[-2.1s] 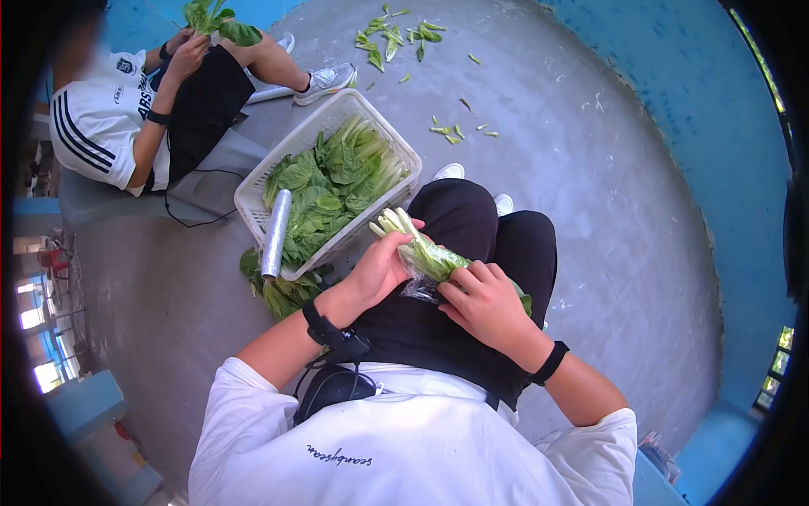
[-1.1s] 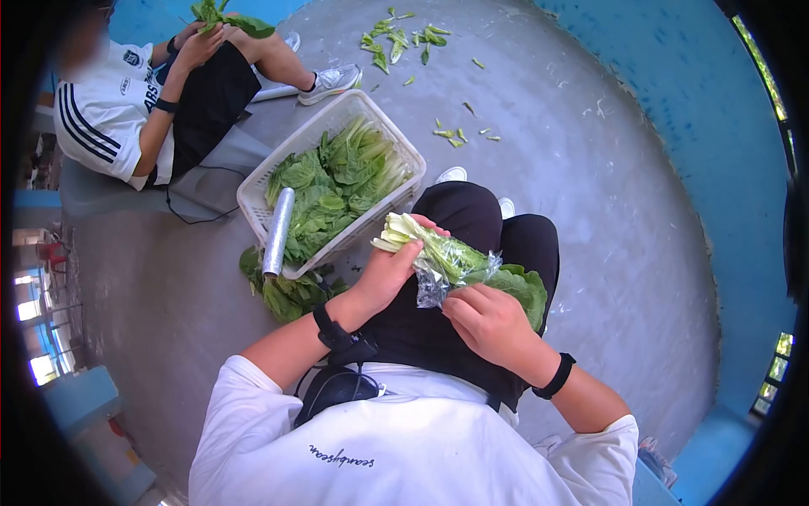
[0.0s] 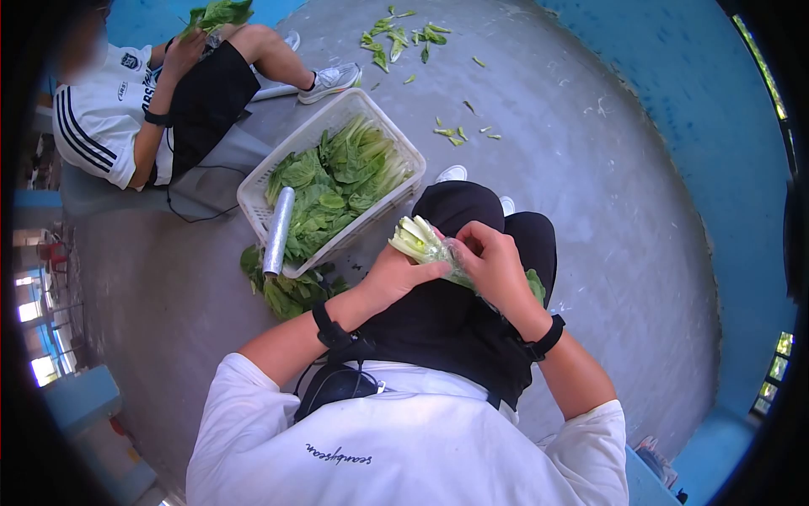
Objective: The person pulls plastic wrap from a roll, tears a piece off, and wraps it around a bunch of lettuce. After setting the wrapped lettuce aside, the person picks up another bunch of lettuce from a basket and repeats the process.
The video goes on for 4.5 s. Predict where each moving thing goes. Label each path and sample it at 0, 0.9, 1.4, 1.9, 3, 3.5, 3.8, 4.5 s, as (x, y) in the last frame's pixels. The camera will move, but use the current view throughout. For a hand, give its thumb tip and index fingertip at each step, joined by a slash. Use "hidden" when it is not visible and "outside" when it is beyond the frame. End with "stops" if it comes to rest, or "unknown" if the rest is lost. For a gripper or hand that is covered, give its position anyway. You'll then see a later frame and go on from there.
lettuce bunch in plastic wrap: (455, 262) (460, 266) (466, 302) (473, 280) (503, 286) (499, 284) (500, 294) (495, 314)
left hand: (443, 264)/(441, 238) (434, 257)/(440, 239) (442, 291)/(451, 282) (456, 266)/(465, 247) (513, 310)/(530, 280) (511, 290)/(517, 281) (514, 315)/(523, 296) (498, 352)/(511, 353)
right hand: (453, 243)/(463, 245) (488, 301)/(492, 293) (501, 295)/(509, 300) (498, 291)/(506, 281) (470, 326)/(469, 292) (523, 275)/(539, 267) (540, 278)/(545, 278) (510, 279)/(502, 271)

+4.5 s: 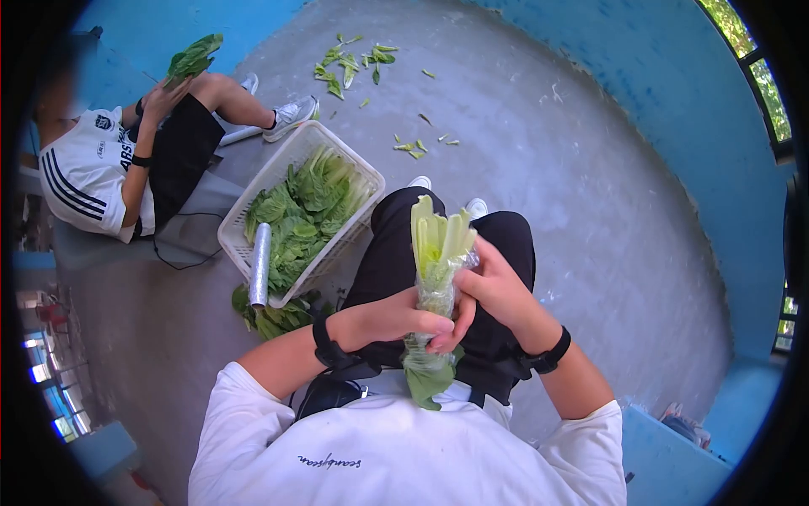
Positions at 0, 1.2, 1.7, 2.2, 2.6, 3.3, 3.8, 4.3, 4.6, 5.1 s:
lettuce bunch in plastic wrap: (435, 297) (446, 279) (449, 294) (448, 292) (449, 280) (489, 289) (501, 285) (499, 297) (501, 279) (464, 248)
left hand: (443, 333)/(461, 334) (472, 294)/(465, 291) (473, 317)/(467, 321) (475, 306)/(472, 307) (470, 294)/(466, 285) (468, 333)/(475, 295) (468, 344)/(478, 320) (476, 344)/(489, 344) (461, 343)/(468, 309) (482, 266)/(482, 247)
right hand: (444, 263)/(436, 257) (483, 256)/(501, 244) (483, 259)/(482, 256) (478, 249)/(471, 235) (465, 279)/(449, 256) (500, 278)/(488, 283) (488, 305)/(497, 310) (500, 333)/(470, 320) (490, 300)/(476, 309) (441, 285)/(444, 260)

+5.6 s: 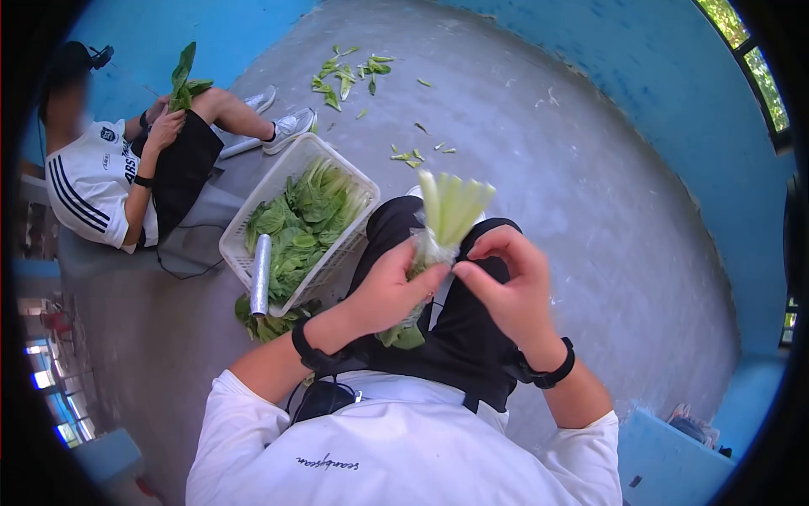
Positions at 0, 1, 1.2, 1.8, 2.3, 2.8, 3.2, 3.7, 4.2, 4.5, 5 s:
lettuce bunch in plastic wrap: (427, 263) (468, 306) (468, 314) (176, 287) (278, 381) (316, 374) (329, 361) stops
left hand: (442, 268)/(447, 258) (466, 339)/(473, 303) (439, 356)/(442, 324) (156, 273)/(161, 266) (251, 371)/(254, 372) (298, 387)/(314, 392) (288, 397)/(300, 398) (250, 326)/(252, 323) (325, 271)/(328, 265) (300, 229)/(299, 224) (333, 237)/(327, 227)
right hand: (459, 266)/(474, 252) (442, 330)/(427, 304) (445, 354)/(421, 308) (490, 276)/(481, 270) (496, 258)/(495, 272) (495, 254)/(496, 268) (490, 256)/(492, 269) (502, 263)/(514, 279) (518, 290)/(514, 289) (521, 285)/(519, 286) (539, 284)/(536, 287)

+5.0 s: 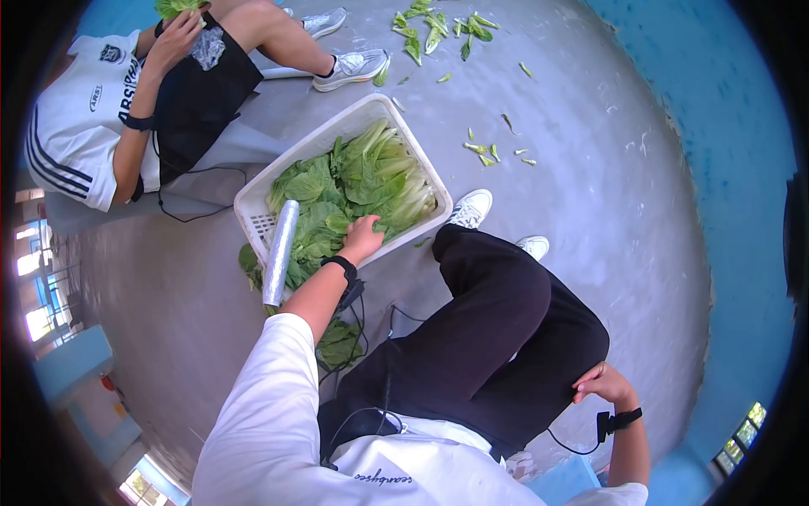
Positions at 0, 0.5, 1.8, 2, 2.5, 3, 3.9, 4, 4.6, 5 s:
head of lettuce: (386, 218) (398, 190) (370, 201) (350, 209) (324, 225) (506, 452) (578, 456) (578, 459) (590, 417) (579, 450)
left hand: (380, 235)/(374, 217) (413, 179)/(404, 156) (381, 200)/(383, 179) (358, 205)/(357, 180) (286, 214)/(271, 187) (469, 456)/(477, 429) (554, 463)/(581, 448) (552, 462)/(583, 453) (553, 442)/(588, 444) (553, 452)/(600, 449)
right hand: (579, 388)/(574, 388) (577, 390)/(575, 390) (583, 382)/(575, 385) (581, 381)/(574, 382) (580, 387)/(572, 386) (605, 441)/(606, 438) (572, 462)/(589, 459) (570, 467)/(588, 465) (566, 477)/(587, 475) (575, 473)/(591, 471)

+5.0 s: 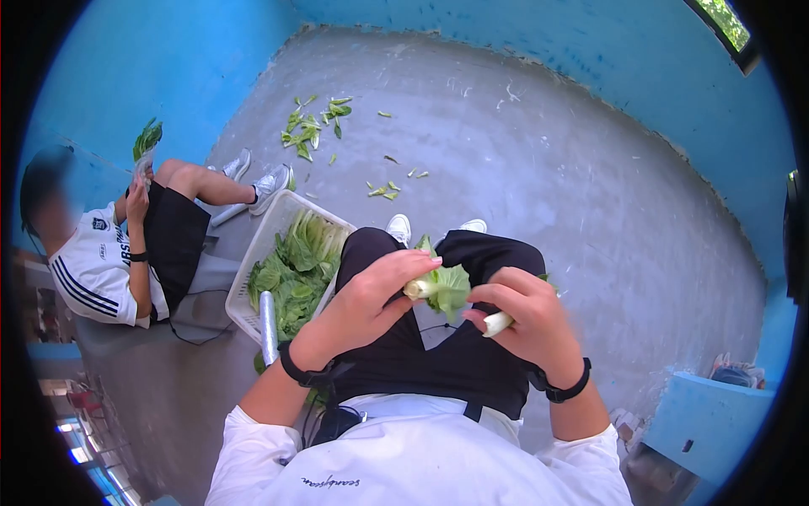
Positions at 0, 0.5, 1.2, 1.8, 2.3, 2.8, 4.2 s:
head of lettuce: (436, 285) (400, 261) (417, 280) (423, 297) (415, 286) (376, 284) (297, 284)
bunch of loose lettuce leaves: (518, 307) (490, 301) (495, 306) (473, 285) (466, 295) (463, 292) (471, 309)
left hand: (418, 302)/(439, 264) (416, 302)/(434, 282) (397, 279)/(408, 243) (417, 270)/(428, 258) (430, 300)/(430, 271) (411, 303)/(409, 268) (285, 287)/(291, 242)
right hand: (470, 316)/(478, 300) (452, 311)/(455, 295) (483, 289)/(480, 281) (436, 286)/(441, 260) (435, 284)/(439, 262) (441, 295)/(442, 274) (484, 252)/(497, 259)

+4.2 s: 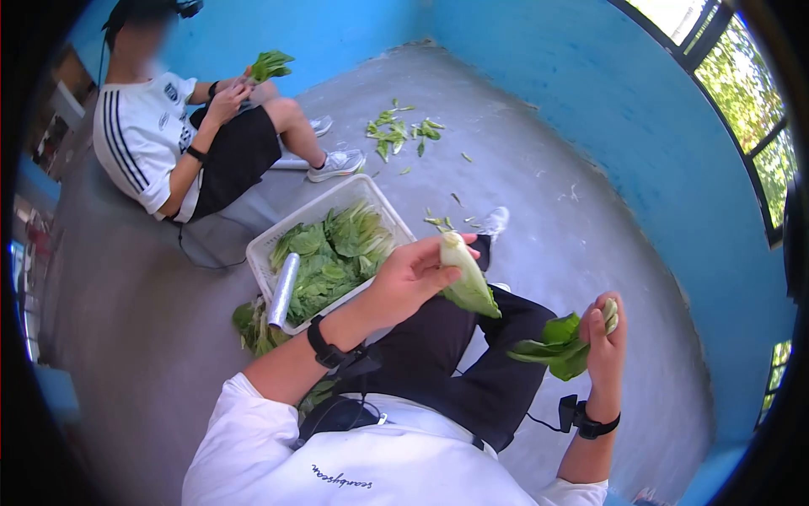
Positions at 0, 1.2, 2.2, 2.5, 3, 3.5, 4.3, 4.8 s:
head of lettuce: (465, 276) (442, 324) (461, 280) (454, 286) (452, 291) (453, 292) (455, 290) (463, 286)
bunch of loose lettuce leaves: (566, 342) (494, 351) (505, 300) (499, 303) (517, 305) (515, 303) (516, 304) (497, 310)
left hand: (459, 273)/(472, 240) (456, 337)/(467, 308) (469, 292)/(481, 263) (460, 295)/(474, 270) (447, 298)/(468, 275) (452, 301)/(473, 275) (454, 298)/(471, 271) (458, 292)/(473, 265)
right hand: (594, 307)/(594, 314) (476, 331)/(483, 317) (493, 297)/(489, 275) (490, 304)/(482, 281) (486, 308)/(479, 285) (479, 310)/(480, 290) (479, 304)/(477, 285) (480, 310)/(482, 292)

